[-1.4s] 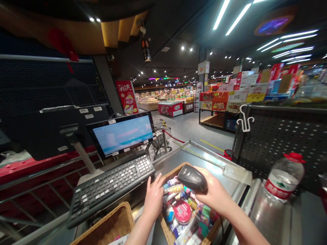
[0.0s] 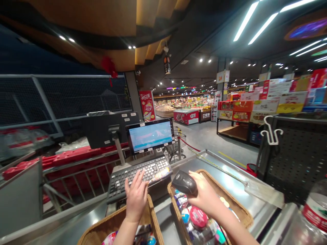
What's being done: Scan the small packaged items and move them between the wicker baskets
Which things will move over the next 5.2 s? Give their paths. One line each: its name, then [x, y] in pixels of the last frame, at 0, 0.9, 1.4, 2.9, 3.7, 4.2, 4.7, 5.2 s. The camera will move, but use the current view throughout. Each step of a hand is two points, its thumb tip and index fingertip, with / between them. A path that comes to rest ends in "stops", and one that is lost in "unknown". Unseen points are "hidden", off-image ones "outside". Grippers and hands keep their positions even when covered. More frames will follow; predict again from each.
black barcode scanner: [184, 184] [172, 197] [157, 209] [168, 206] [217, 184] [220, 179] [216, 178] [206, 181]
long twisted pastel lollipop: [162, 175] [141, 189] [118, 213] [133, 243] stops
yellow flat lollipop: hidden hidden hidden hidden hidden hidden [199, 190] [184, 177]
left hand: [147, 185]/[149, 185] [125, 204]/[128, 204] [102, 233]/[106, 232] outside/[120, 244] unknown
right hand: [192, 196]/[183, 183] [180, 210]/[170, 195] [165, 224]/[154, 209] [176, 220]/[166, 206] [219, 196]/[213, 177] [223, 190]/[216, 174] [220, 190]/[213, 174] [209, 192]/[202, 178]

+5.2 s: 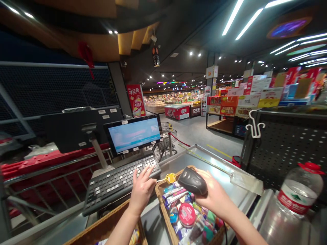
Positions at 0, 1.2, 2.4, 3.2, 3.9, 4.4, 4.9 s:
black barcode scanner: [193, 182] [172, 196] [139, 225] outside [190, 199] [206, 188] [206, 184]
yellow flat lollipop: [171, 178] [147, 179] [106, 220] outside outside hidden hidden
left hand: [155, 181]/[155, 185] [129, 187]/[130, 189] outside outside [167, 226]/[167, 206] [190, 222]/[195, 197] [192, 215]/[190, 203]
right hand: [196, 195]/[189, 180] [180, 211]/[169, 199] [149, 242]/[135, 224] outside [193, 215]/[185, 190] [213, 203]/[201, 182] [209, 197]/[201, 180]

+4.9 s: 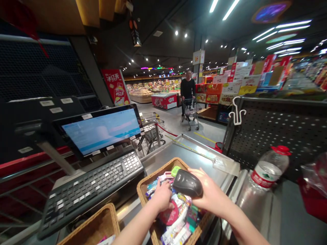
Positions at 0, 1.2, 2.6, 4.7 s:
black barcode scanner: [188, 184] [175, 189] [111, 236] outside
round red candy tin: [170, 212] [148, 182] [87, 208] hidden
left hand: [175, 211]/[174, 198] [138, 180]/[138, 183] [56, 221]/[65, 222] [105, 236]/[109, 223]
right hand: [191, 198]/[183, 179] [180, 203]/[171, 180] outside/[107, 240] outside

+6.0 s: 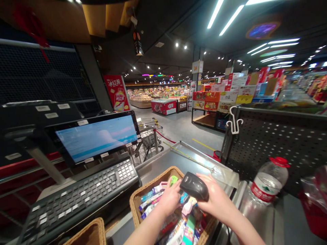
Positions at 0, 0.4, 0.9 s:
blue and pink lollipop: [184, 199] [181, 192] [169, 183]
left hand: [182, 203]/[184, 197] [176, 199]/[180, 192] [160, 191]/[164, 187]
right hand: [200, 200]/[191, 182] [199, 201]/[190, 182] [195, 205]/[186, 188]

